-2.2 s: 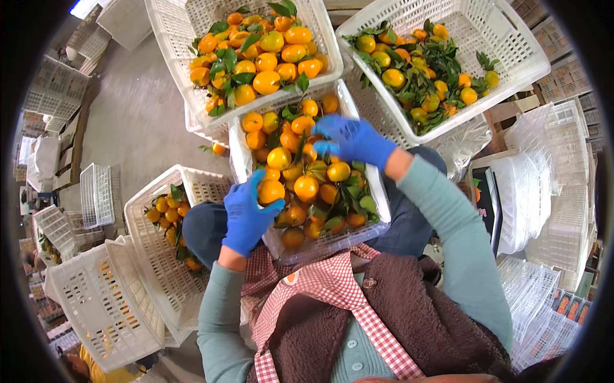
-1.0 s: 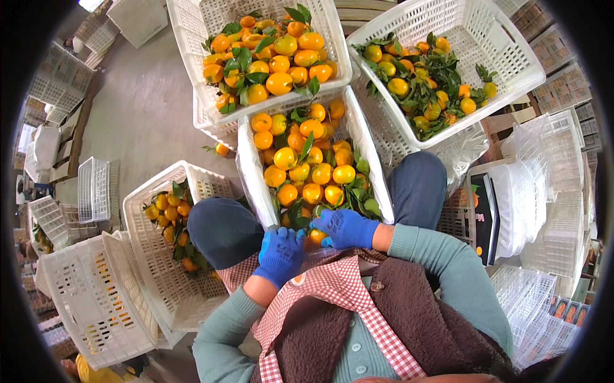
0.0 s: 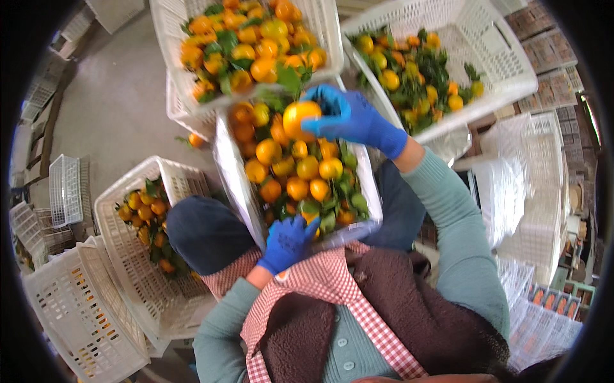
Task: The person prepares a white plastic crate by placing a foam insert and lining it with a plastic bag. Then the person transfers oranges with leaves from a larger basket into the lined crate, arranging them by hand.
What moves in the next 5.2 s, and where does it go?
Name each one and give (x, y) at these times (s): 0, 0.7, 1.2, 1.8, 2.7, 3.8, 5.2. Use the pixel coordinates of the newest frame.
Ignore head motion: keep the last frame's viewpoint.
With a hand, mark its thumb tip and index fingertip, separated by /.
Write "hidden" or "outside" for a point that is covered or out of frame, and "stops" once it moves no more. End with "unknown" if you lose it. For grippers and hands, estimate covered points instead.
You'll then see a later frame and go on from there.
bright orange: (301, 120) (344, 216) (341, 213) (324, 218) hidden hidden hidden
glossy orange: (240, 81) (240, 81) (240, 81) (240, 81) (240, 81) (287, 129) (353, 218)
yellow-orange citrus: (331, 169) (331, 169) (331, 169) (331, 169) (331, 169) (331, 169) (342, 178)
left hand: (311, 241)/(316, 224) (306, 258)/(314, 229) (306, 255)/(317, 223) (308, 246)/(305, 216) (321, 242)/(321, 226) (334, 234)/(343, 213) (335, 246)/(335, 221)
right hand: (314, 126)/(312, 107) (347, 228)/(351, 206) (344, 220)/(347, 203) (327, 231)/(321, 208) (332, 230)/(321, 215) (294, 142)/(275, 115) (335, 186)/(326, 163)

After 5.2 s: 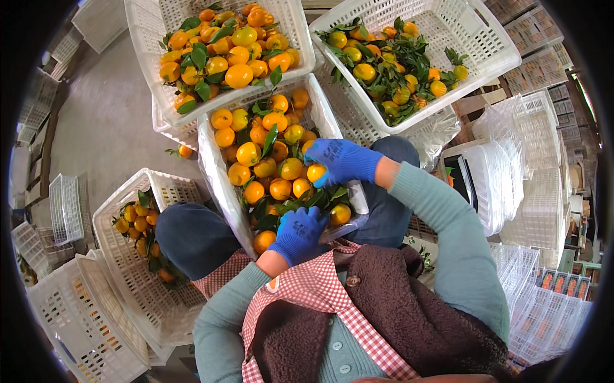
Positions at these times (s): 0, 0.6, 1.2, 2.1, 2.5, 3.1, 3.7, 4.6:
glossy orange: (340, 214) (291, 231) stops
yellow-orange citrus: (317, 173) (332, 221) stops
yellow-orange citrus: hidden (308, 187) (309, 229) stops
golden orange: hidden hidden hidden (256, 201) (256, 192) (256, 178) hidden hidden
left hand: (325, 245)/(323, 219) (318, 251)/(319, 224) (303, 256)/(295, 231) (305, 255)/(300, 234) (301, 250)/(300, 232) (297, 260)/(292, 240) (297, 261)/(290, 240) (254, 195)/(251, 192)
right hand: (319, 184)/(308, 161) (308, 197)/(299, 181) (263, 225)/(254, 213) (265, 212)/(248, 191) (260, 218)/(266, 203) (261, 191)/(250, 167) (261, 222)/(259, 209) (278, 191)/(268, 171)

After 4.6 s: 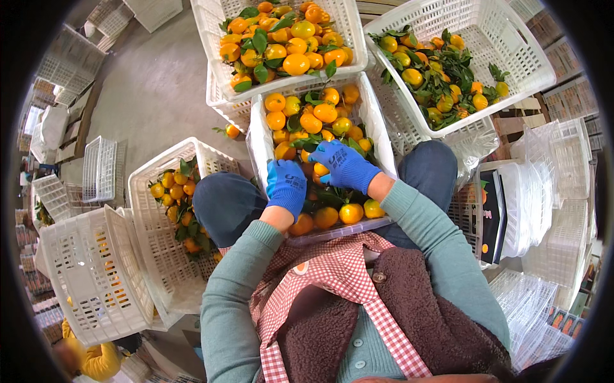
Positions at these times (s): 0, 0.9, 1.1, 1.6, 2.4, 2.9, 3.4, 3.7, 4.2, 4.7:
yellowish orange: hidden hidden hidden hidden (366, 179) (364, 140) (368, 143) (385, 133) (364, 158) hidden
yellow orange with leaves: hidden hidden hidden hidden hidden hidden hidden hidden (334, 178) (276, 164)
left hand: (296, 180)/(292, 177) (314, 190)/(313, 181) (316, 194)/(315, 191) (352, 218)/(351, 209) (361, 224)/(367, 203) (366, 226)/(370, 211) (368, 228)/(371, 212) (354, 187)/(350, 162) (338, 164)/(340, 152) (278, 146)/(280, 146)
right hand: (320, 179)/(313, 158) (311, 178)/(304, 165) (333, 168)/(330, 159) (362, 190)/(354, 157) (370, 197)/(358, 177) (365, 153)/(357, 133) (367, 155)/(358, 136) (375, 127)/(368, 125) (361, 152)/(353, 142) (357, 162)/(361, 156)

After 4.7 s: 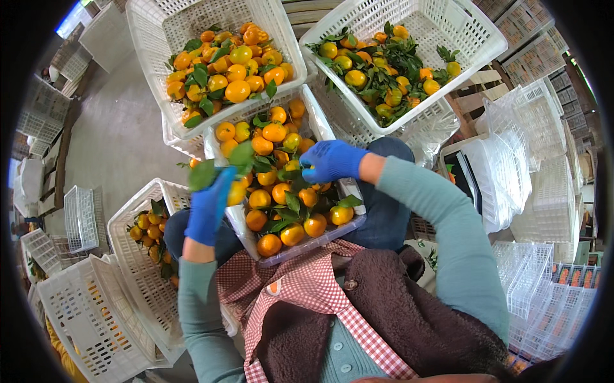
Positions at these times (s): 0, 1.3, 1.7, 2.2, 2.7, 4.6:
yellow orange with leaves: (233, 191) (277, 184) (272, 189) (266, 195) (260, 201) (189, 141)
left hand: (232, 174)/(234, 174) (275, 170)/(278, 164) (302, 175)/(302, 163) (270, 161)/(265, 138) (267, 198)/(262, 178) (193, 134)/(185, 129)
right hand: (312, 174)/(317, 167) (305, 171)/(299, 154) (304, 150)/(306, 143) (280, 144)/(274, 122) (301, 183)/(283, 165) (234, 165)/(232, 144)

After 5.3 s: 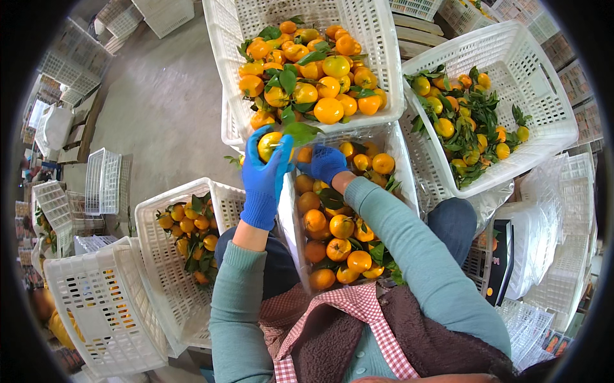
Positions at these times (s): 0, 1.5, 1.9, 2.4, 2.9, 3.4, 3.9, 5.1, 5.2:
yellow orange with leaves: (272, 146) (291, 152) (293, 153) (296, 154) stops
deep-colored orange: hidden hidden hidden (360, 204) (339, 157) (322, 152) stops
greenish-yellow orange: hidden hidden hidden hidden (358, 186) (358, 186) (358, 186) (349, 156) (351, 163)
left hand: (284, 142)/(273, 130) (304, 164)/(306, 156) (300, 161)/(302, 151) (299, 165)/(303, 152) (308, 187)/(304, 166) (312, 180)/(305, 160) (318, 166)/(310, 156) (320, 164)/(312, 157) (321, 168)/(315, 156)
right hand: (299, 167)/(315, 152) (332, 189)/(329, 166) (330, 193)/(330, 166) (353, 210)/(349, 199) (343, 167)/(345, 153) (330, 157)/(329, 148) (360, 196)/(355, 171) (340, 164)/(352, 150) (344, 176)/(347, 152)

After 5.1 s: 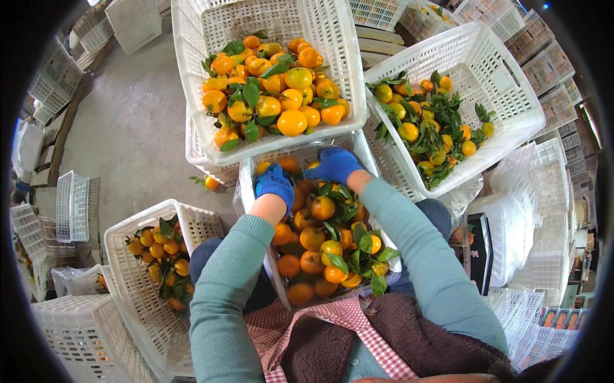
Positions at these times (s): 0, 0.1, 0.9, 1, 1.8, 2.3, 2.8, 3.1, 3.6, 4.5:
left hand: (286, 179)/(277, 172) (287, 182)/(280, 171) (291, 186)/(279, 168) (291, 188)/(278, 164) (294, 186)/(284, 175) (314, 180)/(309, 171) (307, 183)/(307, 168) (311, 183)/(309, 166) (314, 184)/(308, 169) (312, 182)/(311, 163)
right hand: (306, 177)/(317, 163) (311, 189)/(313, 165) (300, 136)/(292, 109) (301, 137)/(293, 109) (302, 170)/(311, 160) (317, 162)/(319, 156) (329, 162)/(334, 158) (325, 169)/(333, 150) (328, 171)/(331, 150) (341, 184)/(337, 180)

